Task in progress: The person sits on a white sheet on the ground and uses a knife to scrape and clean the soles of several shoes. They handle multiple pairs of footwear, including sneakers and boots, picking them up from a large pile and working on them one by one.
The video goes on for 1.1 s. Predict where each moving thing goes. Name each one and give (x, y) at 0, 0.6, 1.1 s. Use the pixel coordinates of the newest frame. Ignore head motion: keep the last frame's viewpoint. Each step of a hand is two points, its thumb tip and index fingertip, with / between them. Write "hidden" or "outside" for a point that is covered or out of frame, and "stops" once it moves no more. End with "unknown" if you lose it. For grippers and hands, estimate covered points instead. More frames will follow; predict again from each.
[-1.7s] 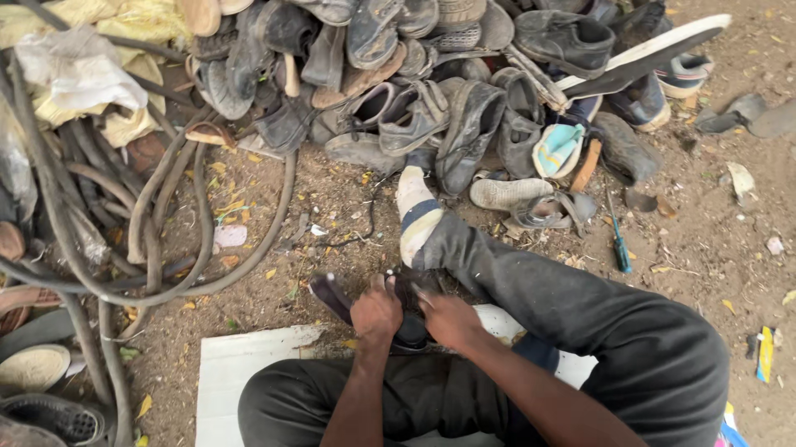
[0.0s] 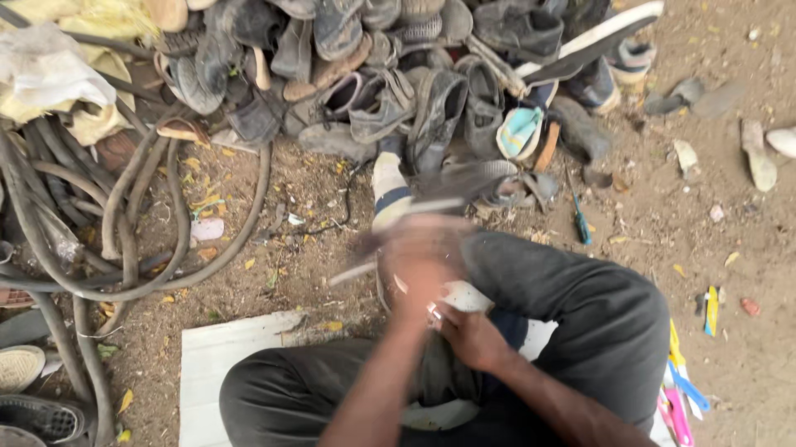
knife with silver blade: (413, 296) (429, 271) (486, 162)
black shoe upper: (435, 199) (766, 156) (766, 156)
left hand: (452, 265)/(441, 231) (376, 296)/(379, 302) (270, 319)/(261, 309)
right hand: (444, 322)/(440, 305) (445, 300)/(445, 284) (484, 200)/(497, 191)

